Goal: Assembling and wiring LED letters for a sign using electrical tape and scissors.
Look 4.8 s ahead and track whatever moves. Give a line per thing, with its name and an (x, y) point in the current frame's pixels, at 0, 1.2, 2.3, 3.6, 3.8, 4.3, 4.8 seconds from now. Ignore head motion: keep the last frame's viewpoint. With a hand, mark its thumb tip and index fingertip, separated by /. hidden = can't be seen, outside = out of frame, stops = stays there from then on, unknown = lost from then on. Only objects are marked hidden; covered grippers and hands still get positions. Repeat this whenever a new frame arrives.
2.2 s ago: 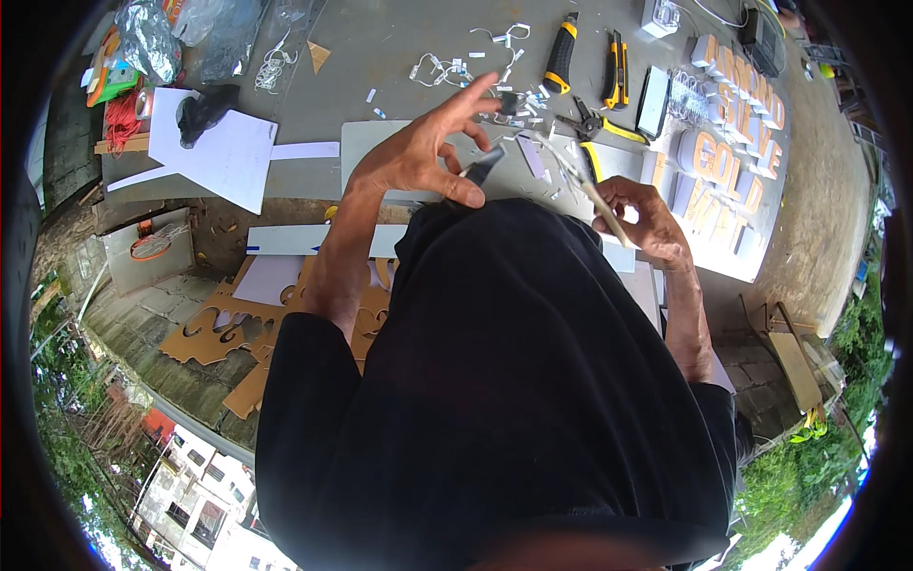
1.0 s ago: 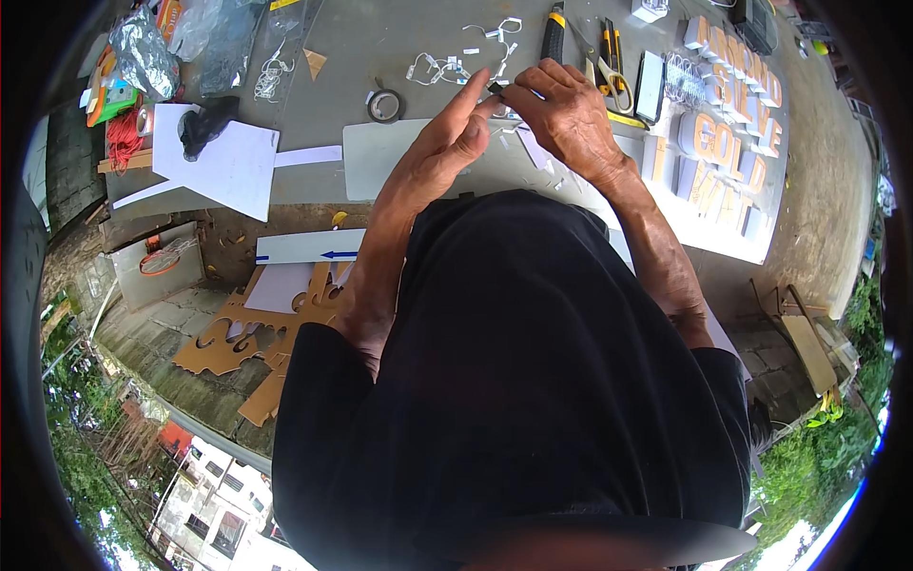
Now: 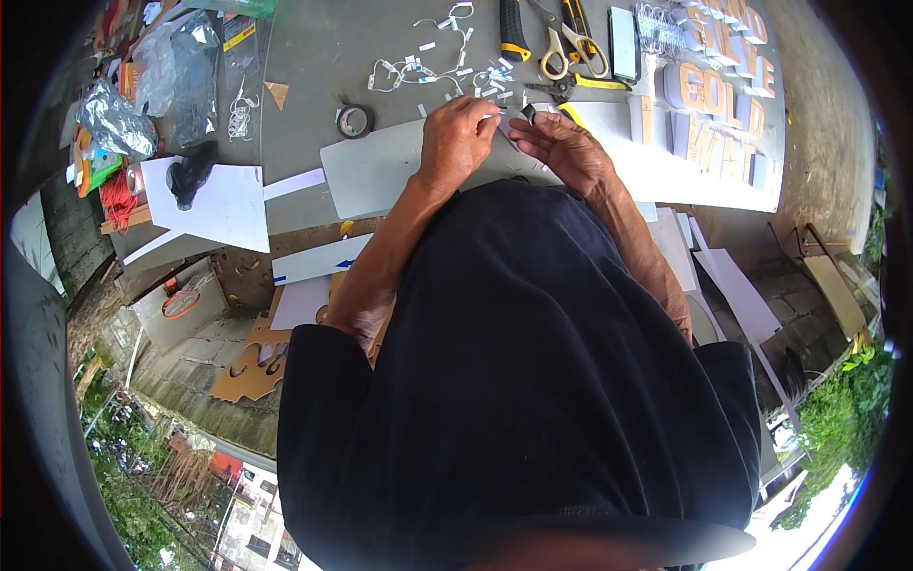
small piece of black tape: (529, 111) (531, 118) (518, 120) (507, 130) (510, 131) (512, 139) (514, 137)
left hand: (495, 120)/(494, 111) (497, 125)/(503, 121) (501, 123)/(506, 118) (497, 133)/(492, 127) (499, 133)/(497, 124) (504, 140)/(500, 130) (506, 138)/(502, 133)
right hand: (545, 119)/(533, 119) (548, 122)/(536, 123) (534, 124)/(520, 120) (520, 131)/(512, 111) (520, 133)/(516, 122) (524, 133)/(518, 128) (526, 149)/(517, 132)

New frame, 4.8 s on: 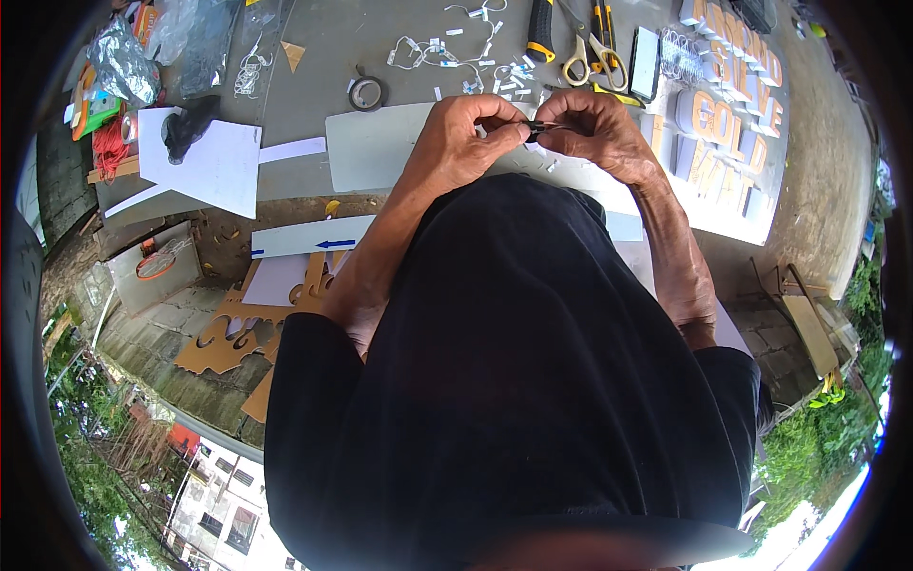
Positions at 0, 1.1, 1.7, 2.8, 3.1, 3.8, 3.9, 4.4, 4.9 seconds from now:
small piece of black tape: (534, 131) (524, 136) (525, 144) (523, 139) (525, 144) (535, 153) stops
short white wired LED string: (526, 124) (519, 127) (519, 139) (516, 138) (518, 139) (526, 149) stops
left hand: (526, 131)/(521, 126) (516, 137)/(519, 134) (517, 153)/(519, 143) (512, 138)/(516, 139) (514, 148)/(520, 142) (524, 163)/(523, 154) (525, 165)/(523, 155) stops
right hand: (543, 145)/(537, 127) (542, 136)/(528, 125) (536, 150)/(533, 137) (561, 157)/(526, 143) (564, 157)/(529, 141) (546, 153)/(539, 151) (544, 154)/(539, 153) (541, 166)/(541, 156) (544, 164)/(544, 154)

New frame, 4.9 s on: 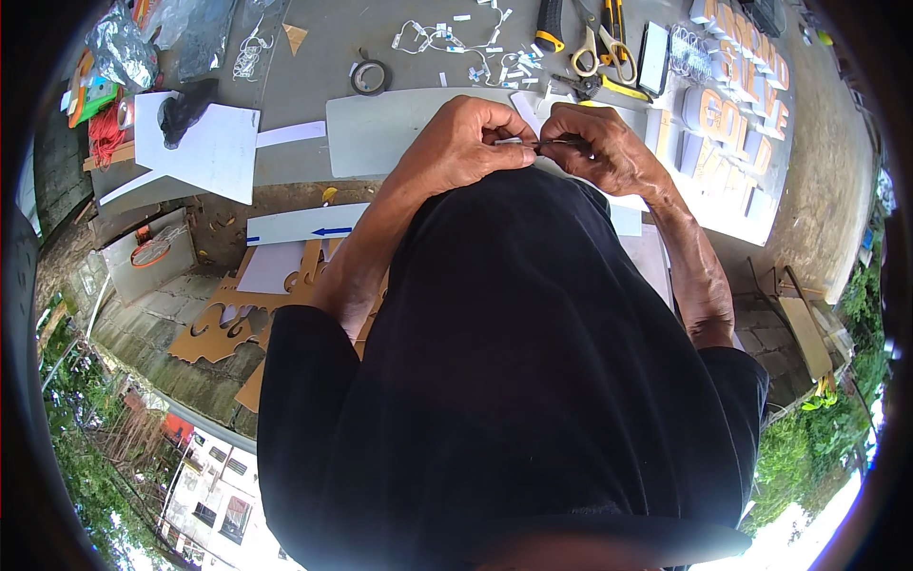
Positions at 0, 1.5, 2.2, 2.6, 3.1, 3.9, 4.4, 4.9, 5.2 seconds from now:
small piece of black tape: (538, 146) (543, 144) (541, 123) (542, 123) (550, 139) (557, 124) (559, 127) (543, 124) (548, 137)
short white wired LED string: (531, 141) (533, 137) (529, 126) (531, 125) (540, 129) (547, 127) (552, 127) (537, 127) (537, 137)
left hand: (536, 159)/(532, 147) (526, 150)/(532, 151) (519, 125)/(527, 132) (523, 131)/(533, 137) (535, 141)/(541, 138) (552, 143)/(545, 133) (554, 141)/(549, 134) (534, 135)/(538, 134) (533, 145)/(539, 147)
right hand: (551, 153)/(552, 143) (547, 161)/(540, 139) (555, 135)/(561, 116) (561, 132)/(569, 114) (559, 152)/(557, 132) (573, 127)/(572, 131) (575, 134)/(573, 134) (564, 151)/(579, 138) (565, 159)/(564, 139)

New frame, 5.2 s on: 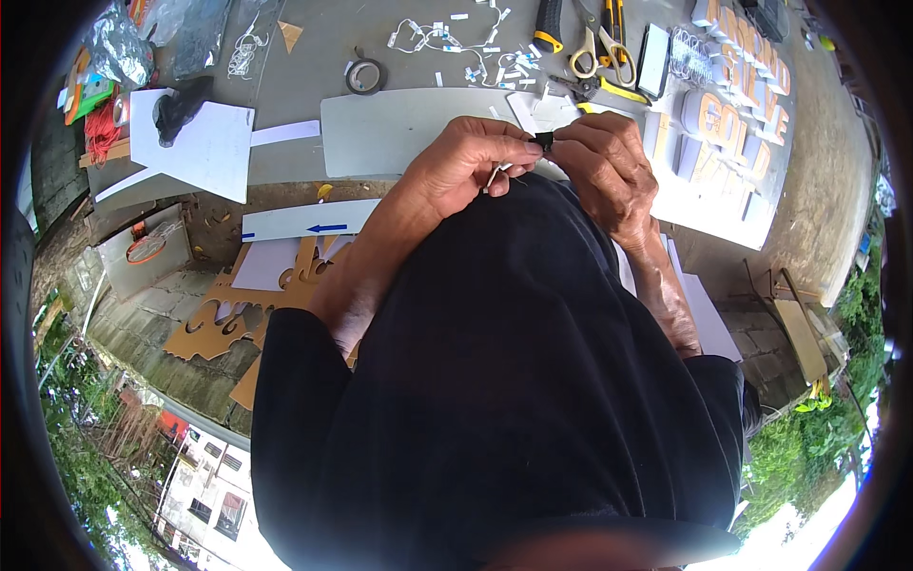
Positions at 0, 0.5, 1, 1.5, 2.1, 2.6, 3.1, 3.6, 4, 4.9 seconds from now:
small piece of black tape: (544, 141) (547, 143) (541, 131) (533, 134) (540, 148) (539, 155) (543, 157) (537, 165) (527, 155) (540, 155)
short white wired LED string: (532, 141) (533, 146) (532, 134) (526, 137) (533, 147) (534, 150) (536, 152) (529, 158) (519, 154) (533, 155)
left hand: (528, 149)/(534, 151) (525, 141)/(534, 144) (530, 131)/(535, 144) (525, 137)/(530, 142) (533, 151)/(533, 151) (537, 158)/(530, 164) (543, 169)/(537, 163) (523, 157)/(525, 163) (521, 161)/(523, 164) (536, 170)/(532, 161)
right hand: (560, 164)/(559, 144) (564, 164)/(557, 145) (557, 153)/(553, 137) (549, 152)/(544, 135) (547, 160)/(549, 147) (547, 163)/(548, 154) (552, 165)/(553, 156) (544, 176)/(539, 152) (544, 179)/(537, 157) (548, 172)/(556, 163)

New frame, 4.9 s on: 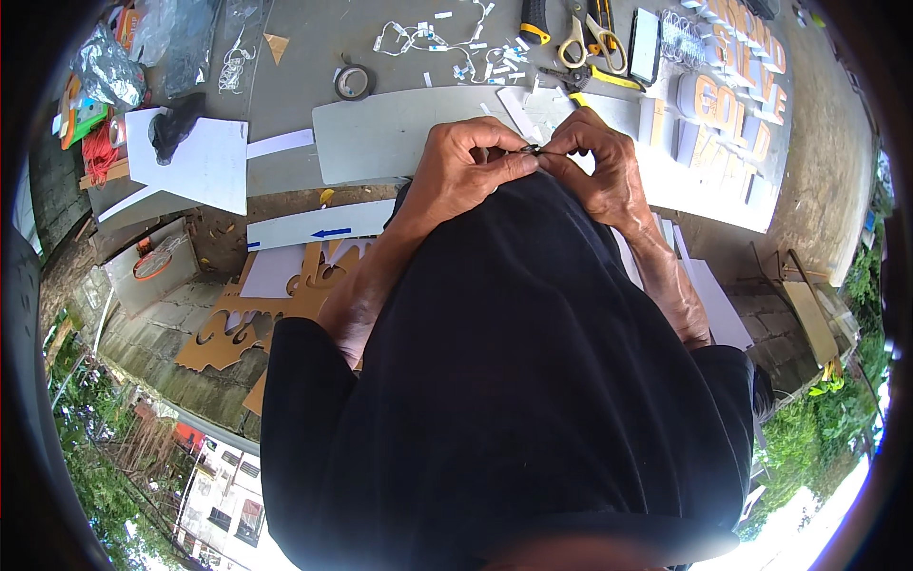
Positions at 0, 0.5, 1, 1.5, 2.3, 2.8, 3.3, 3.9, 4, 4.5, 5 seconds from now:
small piece of black tape: (534, 150) (524, 143) (519, 145) (519, 143) (520, 143) (525, 151) (520, 152) (528, 146) (529, 148) (520, 148) (518, 110)
short white wired LED string: (526, 150) (515, 148) (511, 148) (512, 145) (514, 143) (518, 145) (514, 148) (521, 148) (522, 148) (514, 148) (507, 116)
left hand: (530, 165)/(525, 156) (514, 151)/(518, 153) (513, 149)/(517, 150) (512, 142)/(513, 147) (512, 145)/(512, 143) (516, 153)/(512, 162) (516, 155)/(516, 160) (534, 168)/(522, 156) (534, 167)/(523, 156) (518, 162)/(515, 156) (502, 112)/(519, 110)
right hand: (542, 166)/(550, 157) (535, 162)/(540, 144) (539, 164)/(535, 145) (530, 159)/(530, 140) (529, 159)/(533, 150) (537, 169)/(533, 146) (531, 169)/(530, 149) (536, 156)/(539, 154) (537, 157)/(540, 155) (532, 163)/(533, 152) (532, 118)/(534, 116)

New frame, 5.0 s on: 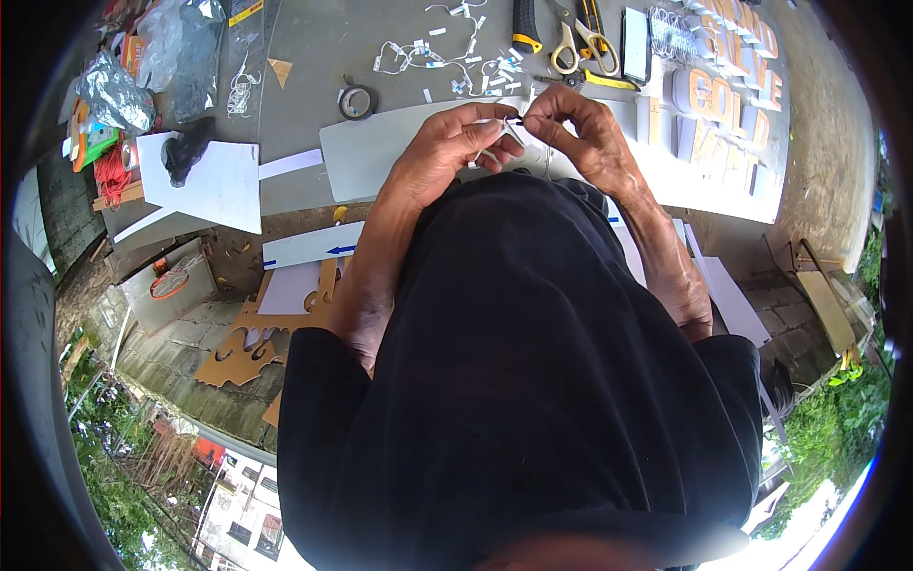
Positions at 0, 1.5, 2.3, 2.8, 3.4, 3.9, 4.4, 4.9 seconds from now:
scissors with cream handles: (575, 31) (575, 31) (575, 31) (582, 33) (575, 107) (570, 142) (611, 138) (594, 144)
small piece of black tape: (514, 120) (415, 106) hidden hidden hidden hidden hidden hidden
short white wired LED string: (504, 127) (433, 144) (482, 133) (492, 104) (486, 92) (497, 76) (454, 60) (448, 82)
left hand: (498, 123)/(515, 120) (432, 134)/(438, 121) (488, 143)/(485, 131) (490, 117)/(493, 103) (480, 104)/(484, 92) (488, 89)/(500, 81) (445, 67)/(453, 52) (432, 76)/(441, 68)
right hand: (527, 127)/(530, 124) (455, 178)/(460, 164) (530, 98)/(530, 93) (579, 59)/(597, 49) (585, 165)/(568, 117) (582, 206)/(564, 149) (602, 181)/(609, 140) (598, 180)/(604, 142)

